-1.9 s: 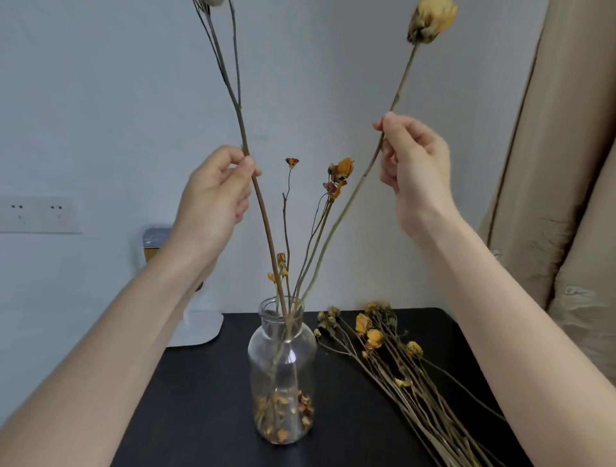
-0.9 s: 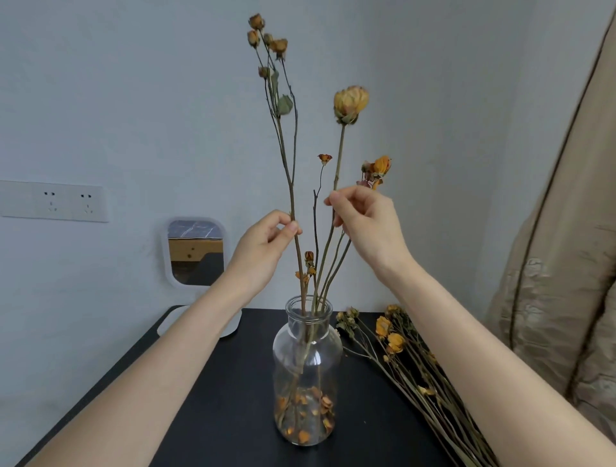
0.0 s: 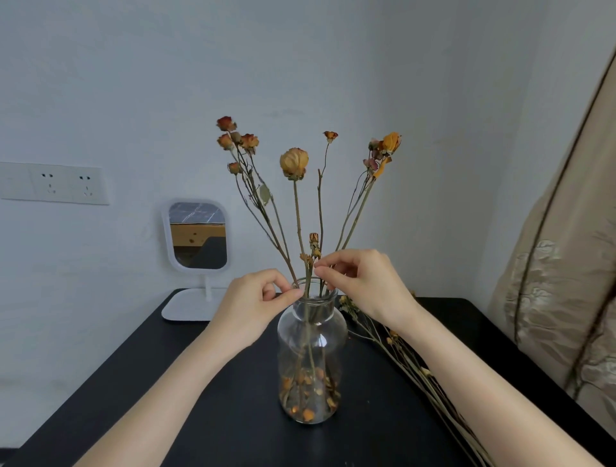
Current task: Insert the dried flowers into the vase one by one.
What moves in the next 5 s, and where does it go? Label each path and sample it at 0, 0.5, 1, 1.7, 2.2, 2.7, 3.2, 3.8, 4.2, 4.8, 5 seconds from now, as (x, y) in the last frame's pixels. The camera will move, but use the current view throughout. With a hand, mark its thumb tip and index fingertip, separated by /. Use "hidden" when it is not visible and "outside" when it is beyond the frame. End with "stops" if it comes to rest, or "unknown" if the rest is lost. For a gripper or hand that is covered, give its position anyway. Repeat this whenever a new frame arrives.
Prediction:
leafy dried rose spray: hidden (417, 377) (417, 377) (408, 369) (409, 365) (410, 366) (408, 375) (397, 380) (399, 374) (398, 382) (400, 381)
left hand: (301, 287)/(291, 296) (400, 384)/(389, 402) (422, 366)/(404, 380) (396, 366)/(388, 369) (402, 359)/(396, 365) (402, 360)/(397, 362) (405, 359)/(396, 362) (390, 352)/(388, 361) (381, 345)/(385, 352) (384, 345)/(386, 351) (386, 352)/(387, 356)
right hand: (316, 267)/(311, 265) (382, 305)/(379, 314) (439, 352)/(439, 348) (407, 362)/(415, 365) (410, 358)/(426, 365) (410, 367)/(418, 367) (420, 362)/(430, 366) (424, 343)/(428, 353) (430, 333)/(431, 347) (411, 335)/(413, 346) (403, 359)/(412, 373)

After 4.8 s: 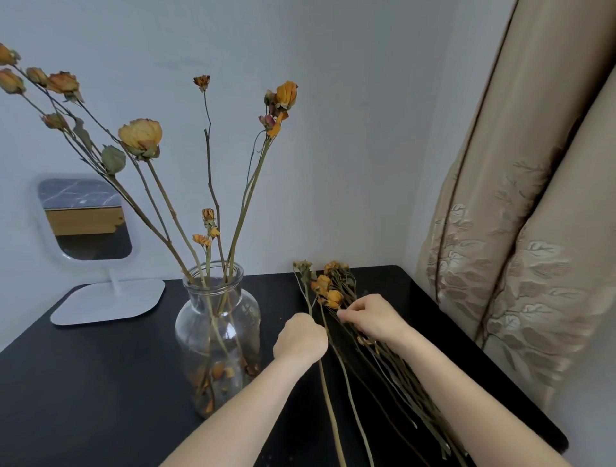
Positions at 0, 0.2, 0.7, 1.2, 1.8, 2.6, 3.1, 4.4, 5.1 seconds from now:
leafy dried rose spray: (320, 361) (322, 359) (312, 346) (316, 254) outside (193, 163) (202, 233) (156, 226) (156, 226)
dried red rosebud stem: hidden hidden (347, 360) (354, 279) (286, 137) (262, 157) (231, 214) (188, 266) (188, 266)
clear glass vase: (218, 342) (218, 342) (218, 342) (218, 342) (218, 342) (218, 342) (218, 342) (215, 336) (209, 330)
left hand: (310, 324)/(313, 328) (313, 330)/(314, 333) (307, 311)/(305, 317) (322, 246)/(324, 260) outside/(148, 14) (199, 202)/(203, 210) (210, 284)/(211, 278) (223, 292)/(207, 263) (278, 379)/(286, 363)
right hand: (336, 310)/(338, 321) (330, 334)/(338, 348) (328, 325)/(332, 338) (351, 214)/(344, 230) (309, 64)/(297, 84) (273, 97)/(260, 116) (227, 185)/(228, 198) (241, 283)/(237, 277) (329, 319)/(328, 314)

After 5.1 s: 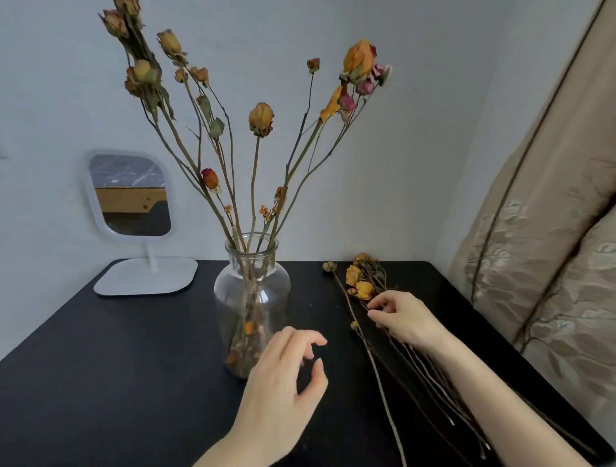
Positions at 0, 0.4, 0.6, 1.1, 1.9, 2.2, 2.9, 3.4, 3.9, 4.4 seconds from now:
cream dried rose: (372, 361) (379, 366) (373, 367) (348, 337) (333, 249) (264, 79) (257, 43) (277, 134) (265, 185) (263, 190)
thin stem with tiny orange bud: hidden hidden (415, 378) (409, 343) (386, 317) (360, 229) (324, 102) (285, 167) (270, 216) (261, 248)
left hand: (324, 364)/(332, 349) (384, 349)/(366, 362) (377, 359)/(365, 366) (348, 330)/(342, 341) (313, 299)/(295, 327) (263, 173)/(254, 201) (249, 147)/(249, 162) (267, 210)/(266, 215) (260, 230)/(259, 230) (258, 231)/(256, 235)
right hand: (367, 310)/(365, 305) (388, 350)/(390, 348) (383, 372)/(387, 371) (388, 318)/(389, 324) (380, 260)/(377, 272) (368, 177)/(363, 189) (330, 68)/(322, 73) (285, 138)/(279, 147) (271, 191)/(266, 195) (260, 229)/(257, 226)

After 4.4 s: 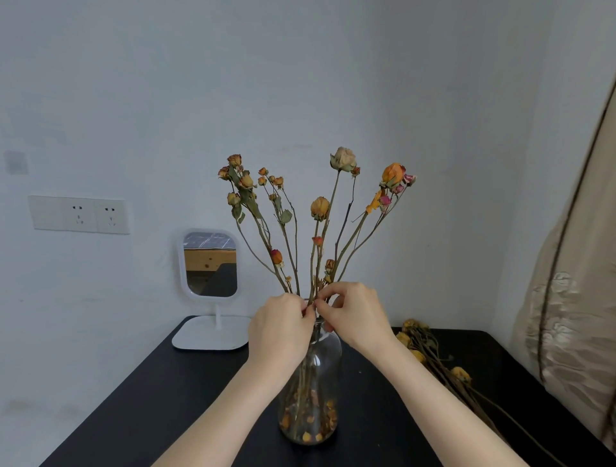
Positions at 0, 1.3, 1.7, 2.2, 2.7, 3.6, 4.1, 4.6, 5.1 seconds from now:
cream dried rose: (319, 265) (336, 252) stops
short stem with orange-red flower: hidden (450, 424) (452, 426) (425, 414) (411, 395) (275, 211) (298, 248) (317, 291) (316, 321)
long thin stem with orange flower: hidden hidden (485, 414) (478, 404) (481, 367) (414, 177) (389, 169) (376, 162) (382, 164)
left hand: (314, 298)/(311, 301) (450, 411)/(444, 417) (451, 411)/(444, 422) (418, 382)/(416, 396) (411, 359)/(411, 374) (283, 229)/(287, 228) (299, 244)/(300, 243) (316, 289)/(316, 302) (310, 340)/(284, 320)
right hand: (315, 296)/(312, 293) (477, 406)/(476, 402) (462, 398)/(472, 397) (465, 389)/(467, 400) (461, 346)/(461, 355) (409, 184)/(394, 197) (385, 177)/(369, 186) (370, 190)/(355, 197) (373, 185)/(358, 194)

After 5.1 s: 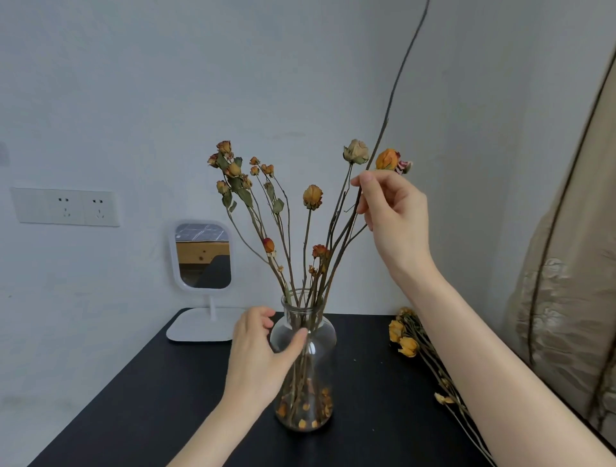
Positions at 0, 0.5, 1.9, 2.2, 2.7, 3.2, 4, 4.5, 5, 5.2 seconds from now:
long thin stem with orange flower: (375, 149) (361, 128) (293, 251) (289, 259) stops
golden dried rose: hidden hidden hidden hidden hidden hidden (462, 395) (452, 388) (433, 348) (423, 341)
ruffled yellow dried rose: hidden hidden hidden hidden hidden hidden (486, 392) (486, 377) (488, 343) (486, 335)
left hand: (304, 329)/(278, 310) (324, 319)/(296, 298) (315, 317)/(297, 299) (314, 317)/(296, 303) (312, 318)/(280, 291) (436, 414)/(430, 405) (471, 378)/(464, 397) (452, 368)/(455, 384) (437, 343)/(437, 356) (426, 331)/(425, 344)
right hand: (367, 171)/(350, 181) (352, 157)/(338, 165) (288, 231)/(291, 229) (278, 242)/(281, 244) (305, 269)/(303, 264) (446, 371)/(442, 370) (474, 369)/(478, 367) (475, 360)/(484, 377) (468, 312)/(467, 327) (461, 293)/(459, 305)

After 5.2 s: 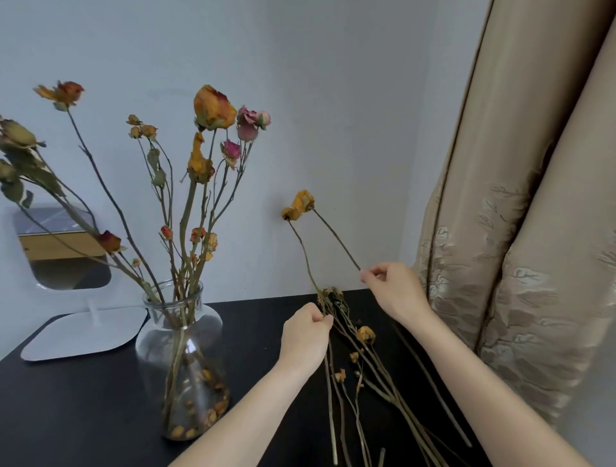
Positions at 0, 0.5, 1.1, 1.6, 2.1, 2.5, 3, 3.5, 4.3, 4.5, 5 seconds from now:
golden dried rose: (324, 323) (265, 275) (75, 32) (85, 61) (154, 110) (127, 63) (158, 144) (174, 199) (159, 215) (156, 224) (146, 252)
ruffled yellow dried rose: (385, 308) (347, 247) (267, 173) (241, 73) (240, 75) (244, 101) (234, 119) (228, 140) (223, 149) (222, 151) (219, 116)
left hand: (328, 311)/(326, 325) (272, 330)/(259, 359) (127, 151)/(122, 188) (132, 165)/(125, 195) (140, 193)/(146, 208) (133, 153)/(141, 174) (142, 208)/(151, 218) (160, 254)/(159, 270) (162, 230)/(162, 242) (163, 269)/(165, 259) (144, 275)/(143, 262)
right hand: (362, 268)/(361, 280) (352, 200)/(337, 212) (272, 127)/(250, 148) (245, 75)/(222, 96) (244, 76)/(220, 97) (249, 95)/(225, 109) (240, 113)/(215, 130) (230, 129)/(207, 141) (223, 142)/(205, 156) (223, 146)/(205, 157) (221, 121)/(198, 138)

